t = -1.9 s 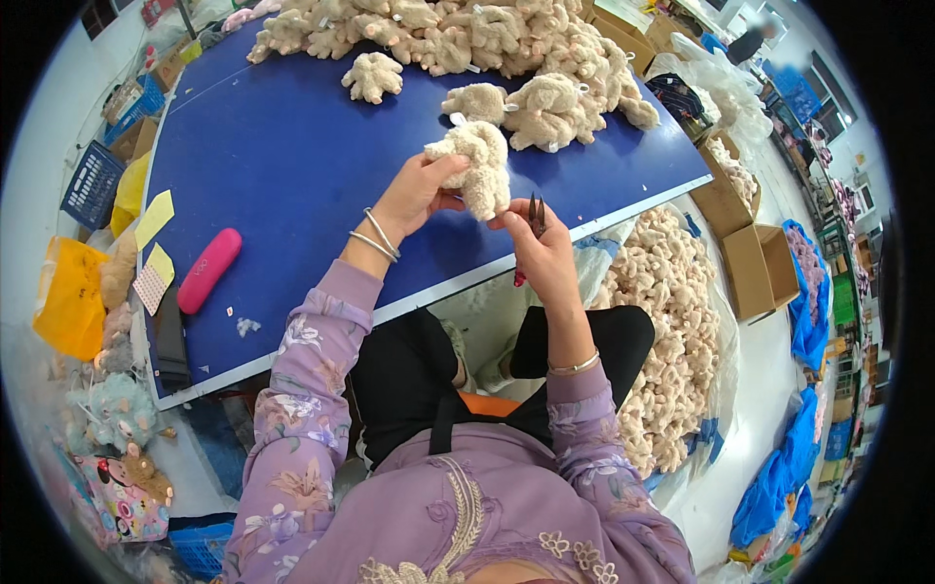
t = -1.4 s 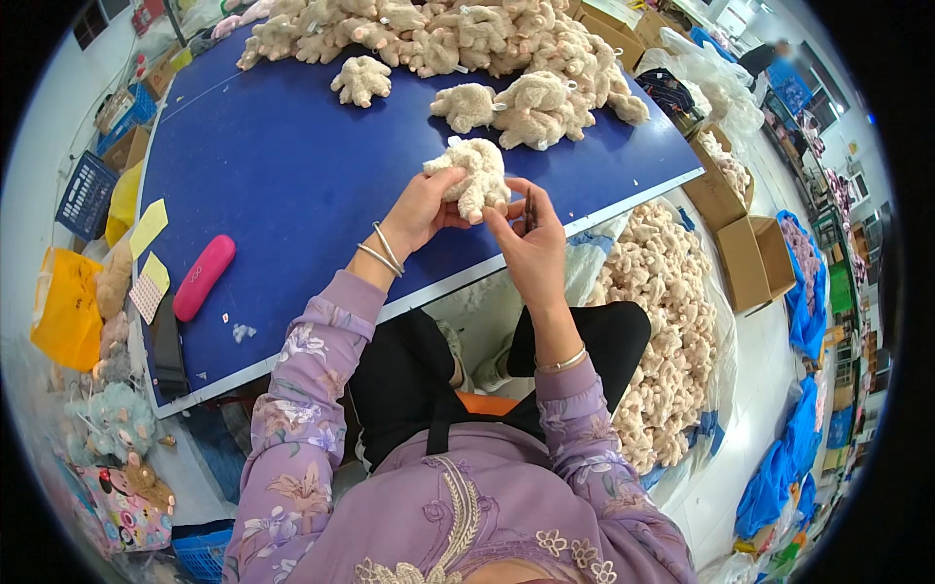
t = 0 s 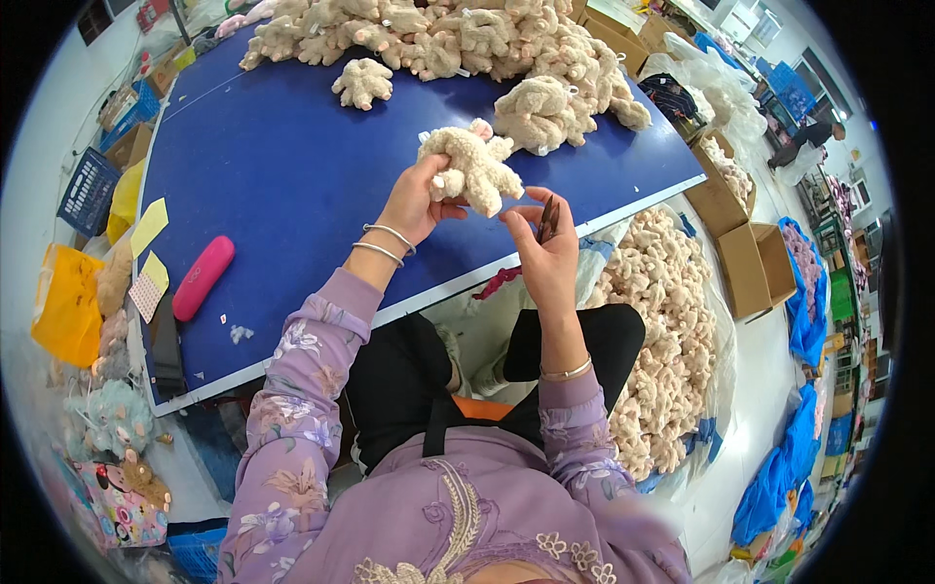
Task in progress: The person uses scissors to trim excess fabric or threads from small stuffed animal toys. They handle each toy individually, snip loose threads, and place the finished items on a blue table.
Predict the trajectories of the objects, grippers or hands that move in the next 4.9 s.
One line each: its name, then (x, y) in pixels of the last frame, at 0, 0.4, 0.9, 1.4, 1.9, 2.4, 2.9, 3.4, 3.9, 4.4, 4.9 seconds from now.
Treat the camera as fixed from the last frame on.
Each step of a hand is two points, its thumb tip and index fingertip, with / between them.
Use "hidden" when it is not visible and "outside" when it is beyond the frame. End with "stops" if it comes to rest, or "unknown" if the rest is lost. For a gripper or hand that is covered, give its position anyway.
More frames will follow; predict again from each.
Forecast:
small thread snips with red cord: (548, 219) (547, 215) (533, 226) (528, 237) (629, 213) (590, 184) (552, 159) (520, 213) stops
cream plush toy: (470, 165) (479, 180) (481, 176) (478, 182) (556, 186) hidden hidden hidden hidden hidden hidden
cream plush toy: (536, 101) (536, 101) (536, 101) (536, 101) (536, 101) (538, 105) (481, 185) (460, 173) (468, 192) (471, 193) (458, 183)
left hand: (441, 156)/(465, 158) (452, 166)/(480, 174) (455, 166)/(476, 170) (450, 160)/(468, 170) (445, 156)/(471, 178) (462, 168)/(473, 182) (484, 193)/(477, 177) (448, 158)/(463, 163) (459, 167)/(482, 178) (476, 187)/(481, 192) (452, 171)/(458, 172)
right hand: (515, 214)/(524, 195) (515, 210)/(526, 194) (500, 216)/(509, 213) (495, 228)/(509, 233) (602, 197)/(603, 208) (536, 148)/(560, 135) (529, 151)/(517, 152) (486, 212)/(500, 193) (480, 223)/(492, 199) (491, 200)/(502, 192) (484, 218)/(492, 218)

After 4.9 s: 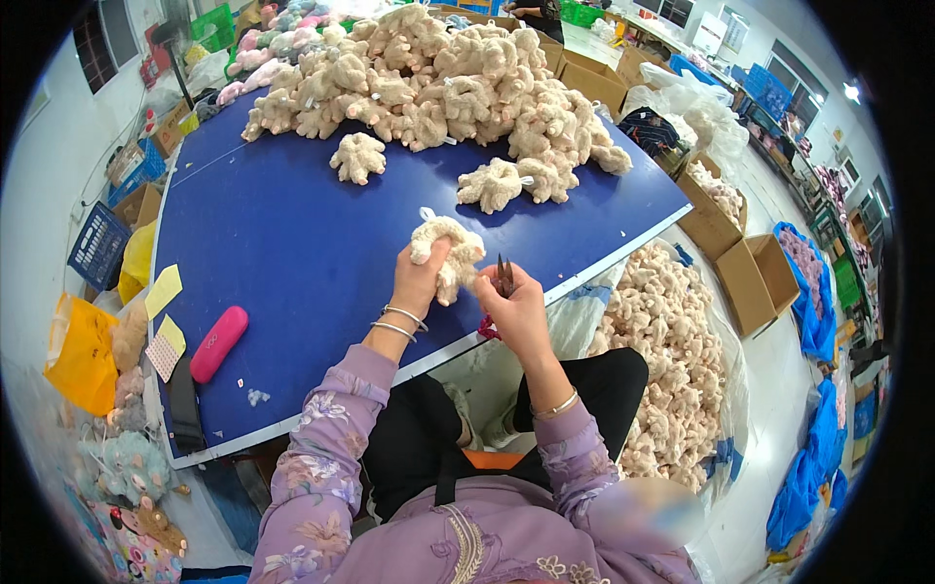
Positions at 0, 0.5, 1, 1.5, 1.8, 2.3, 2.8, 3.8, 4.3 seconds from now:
small thread snips with red cord: (504, 277) (473, 288) (482, 293) (713, 290) (589, 245) (593, 236) (595, 230) (522, 259) (531, 260)
cream plush toy: (450, 253) (441, 243) (448, 254) (794, 284) hidden hidden hidden hidden hidden
cream plush toy: (491, 184) (491, 184) (491, 184) (491, 184) (491, 184) (470, 193) (452, 219) (474, 254) (464, 236)
left hand: (445, 241)/(450, 240) (442, 234)/(444, 235) (445, 239)/(446, 241) (471, 251)/(470, 249) (463, 254)/(466, 256) (522, 206)/(510, 177) (451, 206)/(448, 198) (474, 246)/(469, 233) (450, 226)/(449, 217)
right hand: (476, 283)/(484, 282) (452, 283)/(465, 275) (463, 298)/(470, 300) (705, 273)/(704, 249) (577, 239)/(565, 240) (583, 229)/(571, 234) (584, 227)/(571, 232) (498, 259)/(505, 266) (502, 258)/(512, 256)

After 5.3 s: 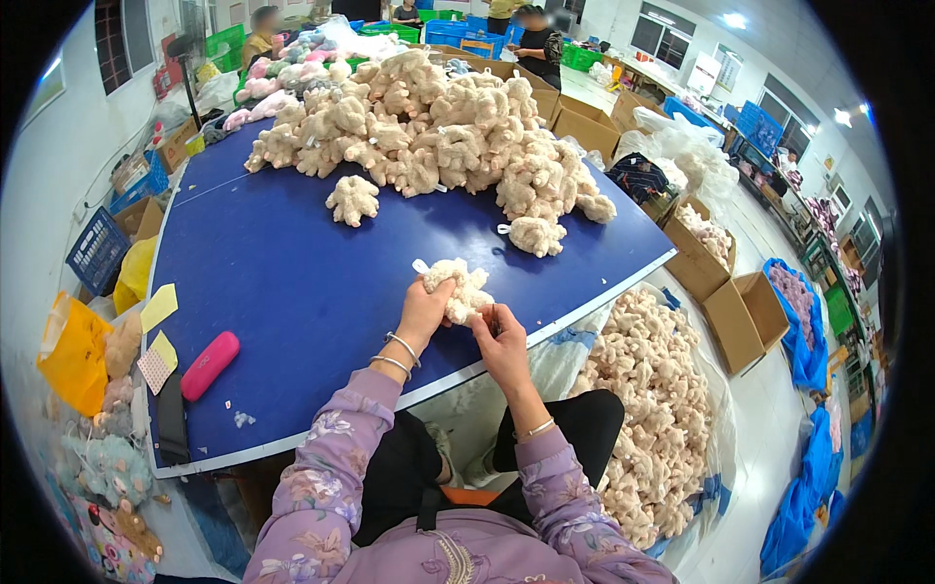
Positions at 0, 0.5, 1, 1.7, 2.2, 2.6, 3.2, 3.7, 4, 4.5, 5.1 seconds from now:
small thread snips with red cord: (492, 321) (470, 313) (492, 312) (544, 259) (533, 266) (532, 264) (532, 261) (531, 258) (525, 258) (493, 274) (441, 299)
cream plush toy: (459, 289) (439, 280) (450, 287) hidden hidden hidden hidden hidden hidden hidden hidden
cream plush toy: (536, 235) (536, 235) (536, 235) (536, 235) (536, 235) (488, 248) (414, 301) (399, 317) (400, 312) (401, 300) (406, 298)
left hand: (451, 279)/(451, 277) (419, 264)/(426, 256) (417, 261)/(434, 261) (479, 241)/(479, 234) (581, 189)/(581, 164) (523, 215)/(525, 201) (466, 245)/(479, 219) (415, 311)/(399, 282) (407, 328)/(412, 300) (394, 325)/(394, 282) (389, 294)/(400, 286)
right hand: (473, 316)/(478, 317) (456, 316)/(465, 315) (479, 318)/(474, 311) (543, 261)/(541, 267) (530, 272)/(532, 276) (530, 268)/(534, 272) (530, 266)/(533, 268) (531, 268)/(535, 271) (527, 269)/(529, 271) (558, 266)/(549, 274) (412, 301)/(414, 298)

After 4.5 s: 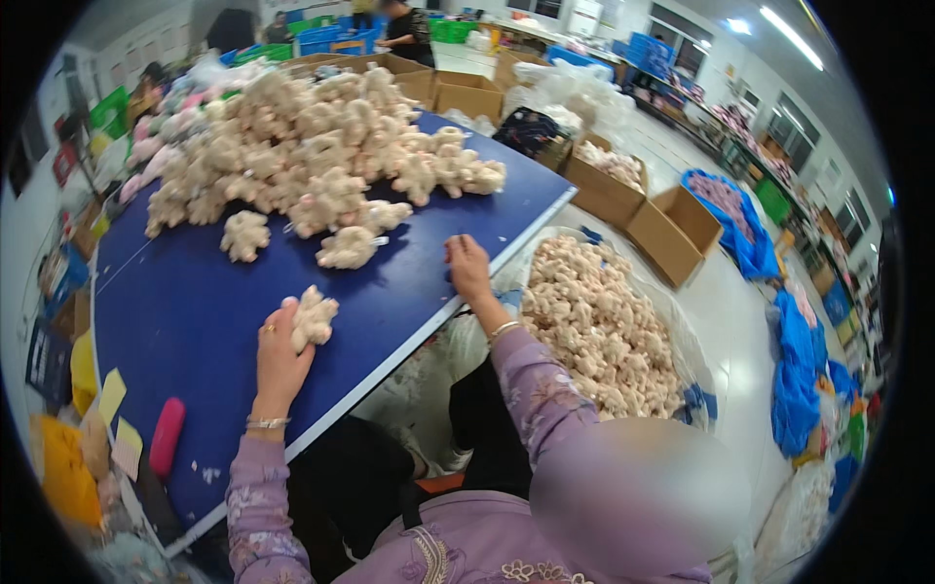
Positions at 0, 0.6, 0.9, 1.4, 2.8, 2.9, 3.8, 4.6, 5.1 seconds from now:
small thread snips with red cord: (388, 266) (341, 306) (372, 288) (378, 298) (337, 348) (340, 344) (348, 349) (342, 364) (341, 354)
cream plush toy: (310, 318) (311, 315) (317, 312) (325, 304) (309, 333) (308, 334) (322, 333) stops
left hand: (310, 343)/(295, 303) (292, 316)/(302, 306) (304, 319)/(310, 312) (314, 328)/(309, 300) (291, 317)/(290, 318) (289, 317)/(289, 318) (295, 319)/(302, 312) stops
right hand: (453, 239)/(448, 248) (314, 317)/(317, 312) (346, 292)/(347, 298) (352, 312)/(349, 301) (318, 357)/(322, 348) (319, 352)/(322, 348) (349, 358)/(361, 356) (339, 373)/(355, 374) (340, 364)/(354, 372)

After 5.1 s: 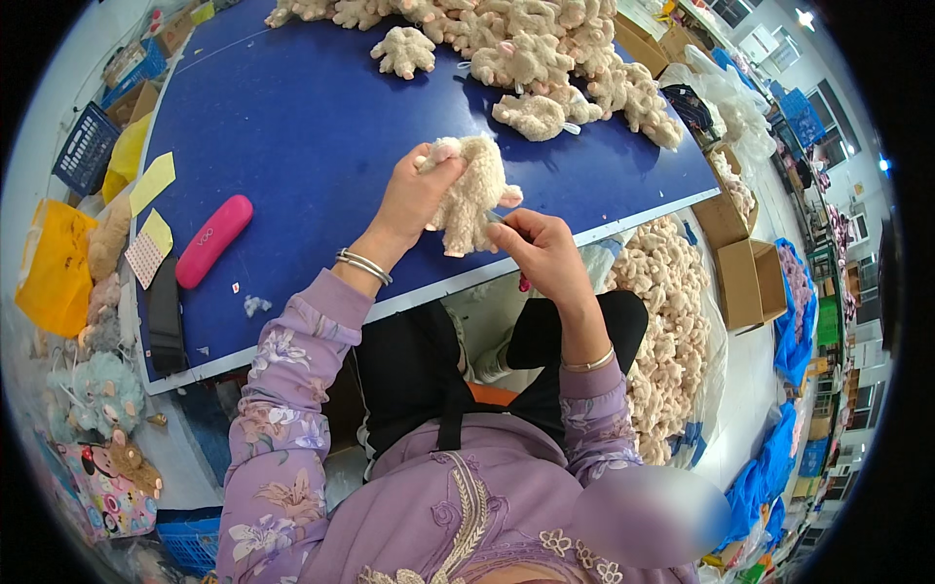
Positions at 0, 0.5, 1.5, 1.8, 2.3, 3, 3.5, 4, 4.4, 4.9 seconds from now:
small thread snips with red cord: (497, 219) (494, 214) (548, 193) (554, 196) (583, 197) (579, 191) (571, 189) (549, 168) (563, 146) (565, 153)
cream plush toy: (470, 190) (471, 192) (494, 187) (501, 194) (505, 176) (520, 188) (514, 175) (504, 185) (521, 186) (467, 170)
left hand: (457, 160)/(466, 155) (457, 160)/(465, 156) (465, 153)/(478, 164) (474, 159)/(485, 168) (462, 154)/(466, 159) (470, 164)/(476, 183) (491, 190)/(491, 208) (493, 209)/(482, 228) (506, 226)/(499, 248) (460, 165)/(464, 166)
right hand: (493, 230)/(497, 244) (490, 227)/(497, 240) (556, 193)/(542, 196) (527, 189)/(521, 188) (559, 185)/(545, 193) (561, 181)/(542, 179) (553, 178)/(537, 175) (528, 168)/(517, 172) (529, 151)/(521, 155) (539, 143)/(526, 155)

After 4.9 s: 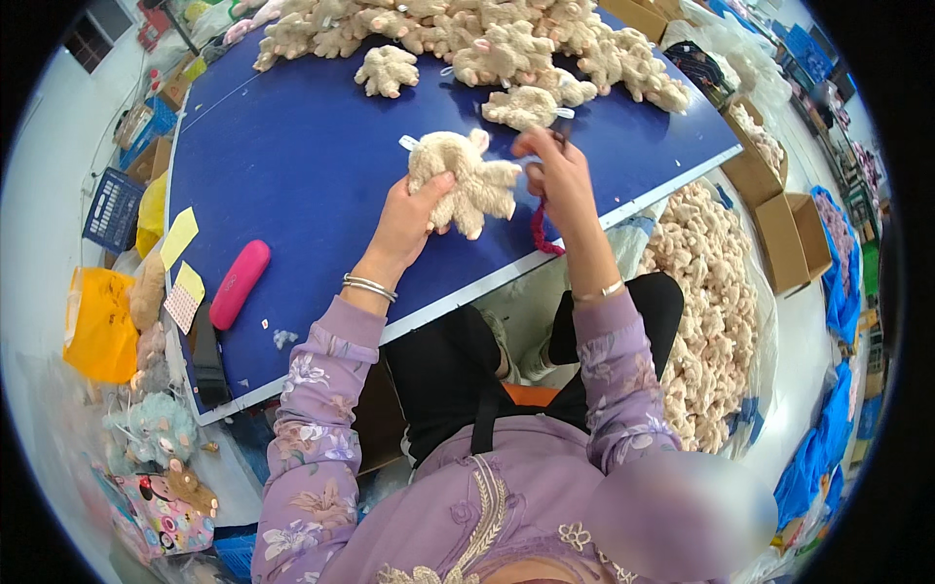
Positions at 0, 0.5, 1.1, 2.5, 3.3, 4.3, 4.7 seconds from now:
small thread snips with red cord: (558, 142) (528, 206) (525, 204) (513, 231) (524, 256) (542, 226) (527, 247)
cream plush toy: (462, 180) (452, 175) (459, 165) (453, 183) (453, 192) (459, 199) (459, 205)
left hand: (452, 176)/(459, 175) (445, 171)/(452, 172) (438, 166)/(455, 161) (418, 158)/(434, 158) (419, 155)/(436, 156) (428, 158)/(445, 160) (437, 162)/(452, 169)
right hand: (528, 138)/(519, 152) (500, 201)/(504, 189) (494, 200)/(493, 199) (474, 232)/(487, 221) (486, 252)/(498, 250) (503, 229)/(511, 217) (499, 245)/(507, 236)

